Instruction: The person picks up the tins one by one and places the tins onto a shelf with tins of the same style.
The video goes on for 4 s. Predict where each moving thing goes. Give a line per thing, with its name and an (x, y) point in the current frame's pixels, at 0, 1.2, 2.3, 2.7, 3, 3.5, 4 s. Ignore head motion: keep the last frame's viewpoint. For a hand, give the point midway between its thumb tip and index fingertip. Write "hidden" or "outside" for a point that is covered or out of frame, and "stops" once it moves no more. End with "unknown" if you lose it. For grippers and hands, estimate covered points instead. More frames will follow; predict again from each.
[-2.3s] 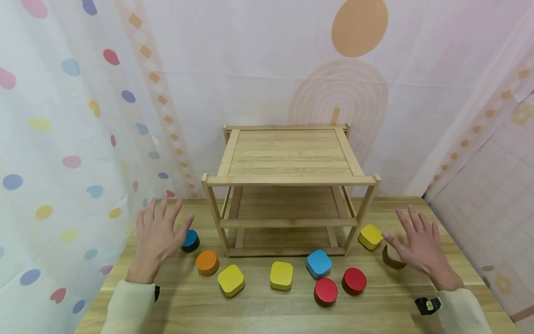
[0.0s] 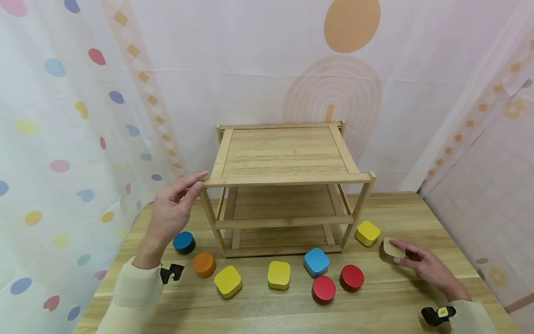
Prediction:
gold rounded square tin: (392, 250) (392, 244) (404, 214) (409, 199) (409, 186) (399, 162) (369, 148)
right hand: (378, 248) (381, 239) (393, 211) (399, 198) (399, 184) (391, 161) (359, 146)

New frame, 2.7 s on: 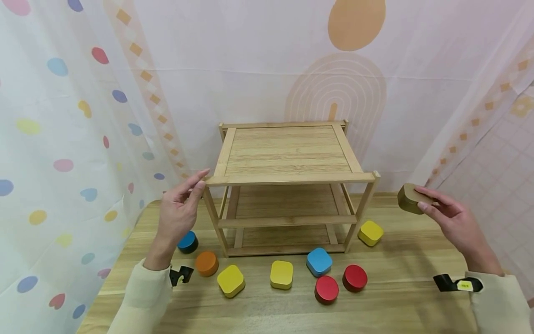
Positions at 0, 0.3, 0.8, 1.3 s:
gold rounded square tin: (414, 199) (414, 185) (404, 162) (373, 147)
right hand: (403, 198) (403, 184) (395, 161) (363, 145)

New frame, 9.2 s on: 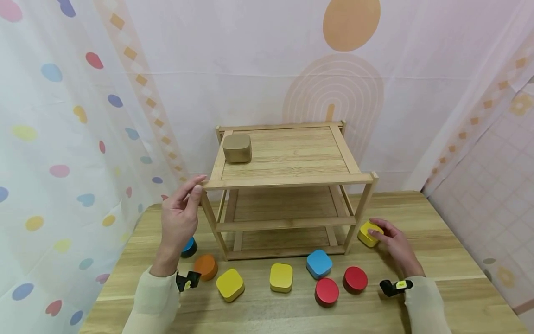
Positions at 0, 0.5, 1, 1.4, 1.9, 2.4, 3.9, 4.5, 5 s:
yellow rounded square tin: (370, 234) (371, 233) (371, 234) (371, 234) (370, 234) (370, 235) (378, 222) (388, 210) (395, 197)
right hand: (356, 222) (355, 226) (354, 228) (355, 228) (354, 229) (354, 229) (363, 217) (373, 204) (379, 191)

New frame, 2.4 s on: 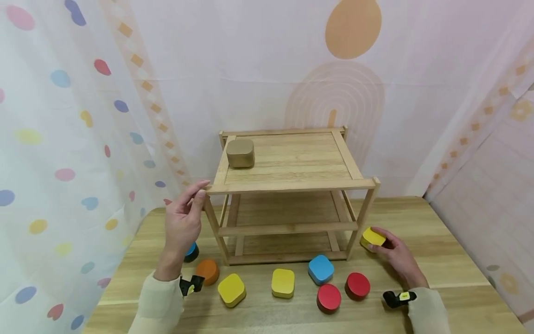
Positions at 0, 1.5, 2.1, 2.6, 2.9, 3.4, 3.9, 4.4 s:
yellow rounded square tin: (372, 239) (380, 227) (390, 214) (397, 201) (400, 192) (403, 176) (399, 164) (389, 152)
right hand: (356, 234) (365, 221) (375, 209) (381, 196) (385, 186) (388, 171) (385, 159) (375, 148)

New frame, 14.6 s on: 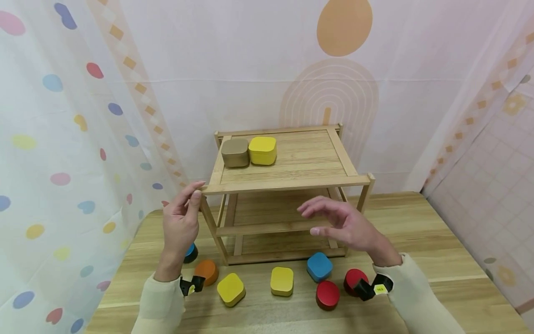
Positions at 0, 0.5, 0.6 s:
right hand: (297, 224) (302, 247) (303, 249)

